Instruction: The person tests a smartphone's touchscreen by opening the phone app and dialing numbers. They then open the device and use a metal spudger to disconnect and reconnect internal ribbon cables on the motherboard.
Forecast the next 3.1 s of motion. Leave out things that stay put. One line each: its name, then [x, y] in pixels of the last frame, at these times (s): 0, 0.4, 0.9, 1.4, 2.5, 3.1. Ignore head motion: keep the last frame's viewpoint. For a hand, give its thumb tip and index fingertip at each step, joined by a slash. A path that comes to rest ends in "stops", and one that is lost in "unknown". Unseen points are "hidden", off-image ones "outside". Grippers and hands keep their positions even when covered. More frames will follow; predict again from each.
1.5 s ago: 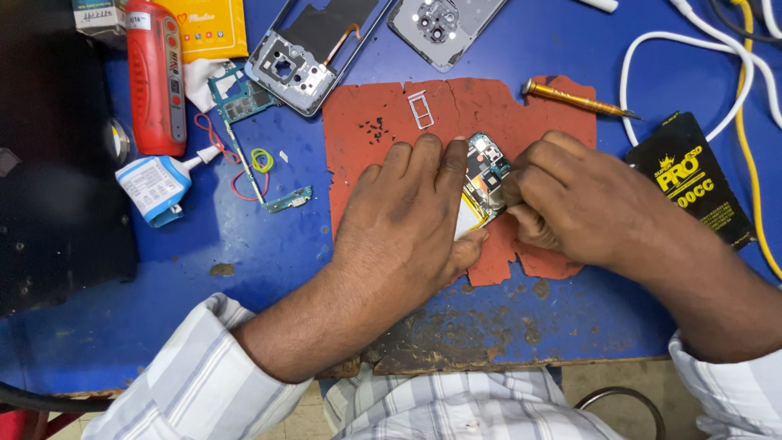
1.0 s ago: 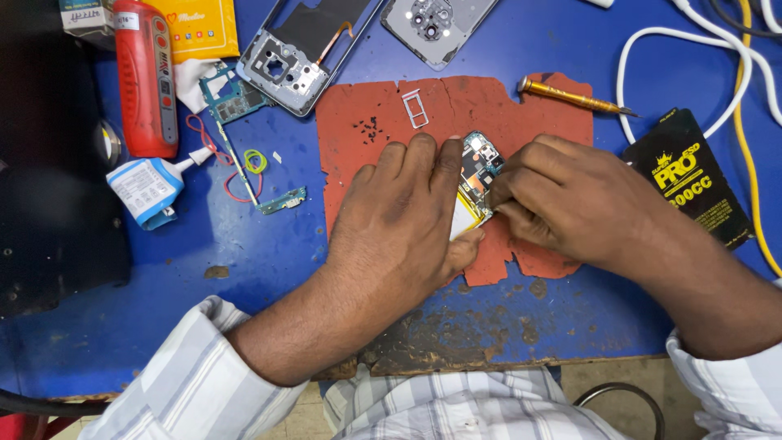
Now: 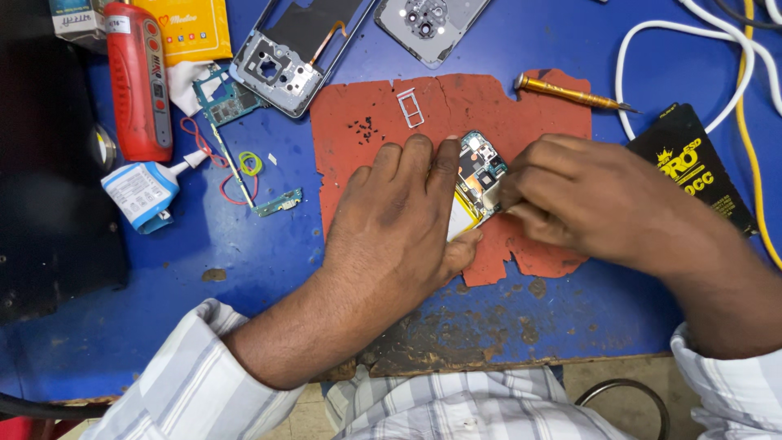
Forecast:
opened smartphone with exposed battery and motherboard: [463, 200] [456, 203] [455, 205] [452, 205] [425, 186] [433, 192]
small grey sticker piece: [495, 199] [562, 130] [550, 156] [550, 156] hidden hidden
left hand: [472, 248]/[446, 140] [469, 251]/[438, 143] [466, 254]/[433, 145] [466, 249]/[429, 145] [447, 188]/[437, 149] [443, 190]/[435, 155]
right hand: [520, 218]/[520, 193] [572, 131]/[587, 121] [611, 124]/[582, 124] [573, 138]/[574, 124] [554, 145]/[554, 130] [529, 167]/[528, 151]

